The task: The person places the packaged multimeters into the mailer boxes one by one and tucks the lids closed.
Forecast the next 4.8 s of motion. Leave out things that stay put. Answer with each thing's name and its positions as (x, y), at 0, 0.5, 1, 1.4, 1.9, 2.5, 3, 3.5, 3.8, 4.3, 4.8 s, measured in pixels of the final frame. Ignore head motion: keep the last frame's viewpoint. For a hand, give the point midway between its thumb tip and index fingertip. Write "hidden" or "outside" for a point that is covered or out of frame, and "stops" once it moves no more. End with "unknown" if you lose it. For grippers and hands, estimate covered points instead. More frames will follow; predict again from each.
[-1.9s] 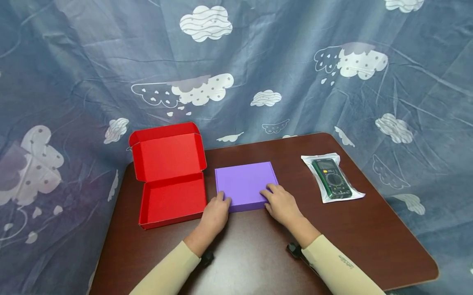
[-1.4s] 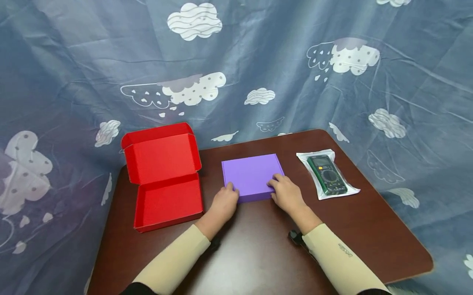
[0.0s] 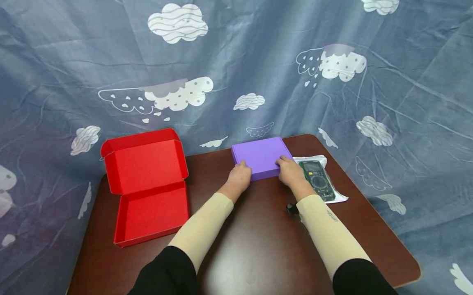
left hand: (256, 175) (256, 175) (256, 175) (256, 175) (257, 176) (243, 179) (227, 183) (210, 187) (204, 188) (183, 190) (152, 197)
right hand: (290, 167) (322, 173) (326, 181) stops

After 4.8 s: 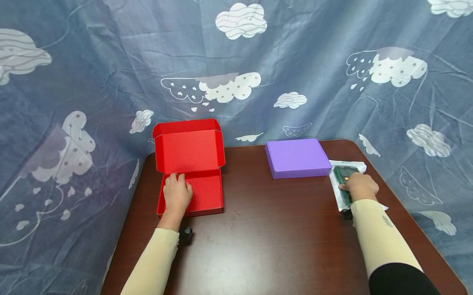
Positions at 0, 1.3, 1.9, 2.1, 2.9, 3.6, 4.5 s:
red mailer box: (190, 169) (190, 169) (203, 172) (211, 173) (236, 179) (249, 179) (248, 180)
left hand: (193, 182) (168, 186) (180, 188) (188, 190) (214, 197) (228, 196) (228, 197)

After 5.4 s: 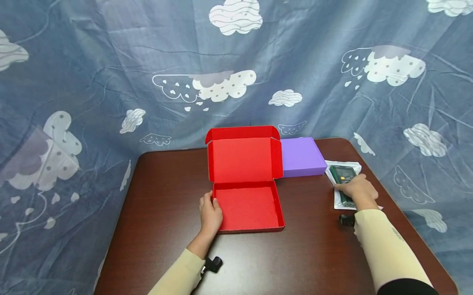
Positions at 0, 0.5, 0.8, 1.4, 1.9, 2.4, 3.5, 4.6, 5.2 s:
bagged green multimeter: (348, 184) (349, 181) (350, 181) (350, 179) (348, 177) (345, 178) (338, 180) (330, 182) (328, 185)
right hand: (362, 185) (365, 182) (364, 182) (364, 181) (360, 178) (357, 177) (351, 178) (342, 183) (340, 187)

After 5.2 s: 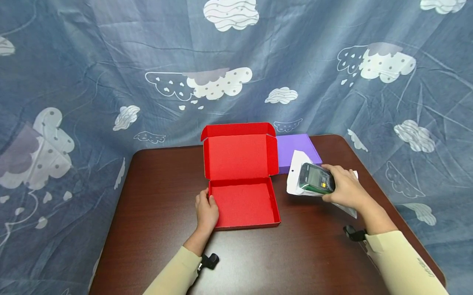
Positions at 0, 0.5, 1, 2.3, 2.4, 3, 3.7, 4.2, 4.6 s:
bagged green multimeter: (322, 181) (320, 185) (315, 189) (301, 195) (300, 195) (289, 196) (280, 198) (274, 199) (268, 200)
right hand: (334, 183) (331, 188) (326, 191) (312, 197) (310, 197) (299, 199) (289, 200) (282, 202) (277, 203)

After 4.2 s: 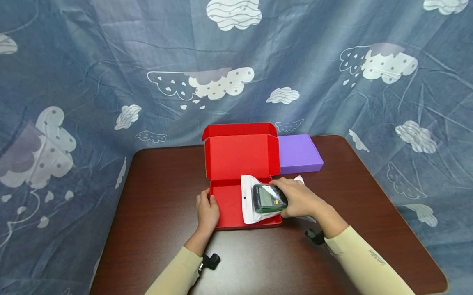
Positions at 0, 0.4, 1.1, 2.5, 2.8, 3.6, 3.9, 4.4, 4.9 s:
bagged green multimeter: (275, 199) (269, 200) (259, 200) (248, 200) (244, 202) stops
right hand: (284, 202) (279, 203) (268, 202) (256, 202) (253, 204) (249, 205) stops

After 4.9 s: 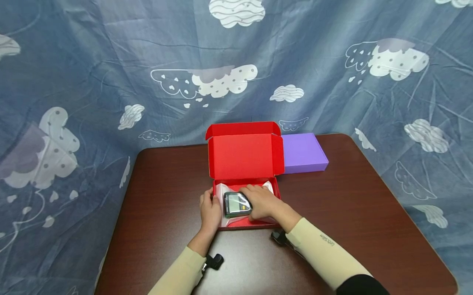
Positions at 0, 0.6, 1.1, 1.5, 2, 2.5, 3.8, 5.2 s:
left hand: (224, 194) (223, 193) (223, 193) (223, 193) (220, 170) (226, 165) (227, 170) (216, 175)
right hand: (253, 207) (253, 208) (255, 205) (258, 197) (288, 166) (286, 170) (283, 174) (295, 175)

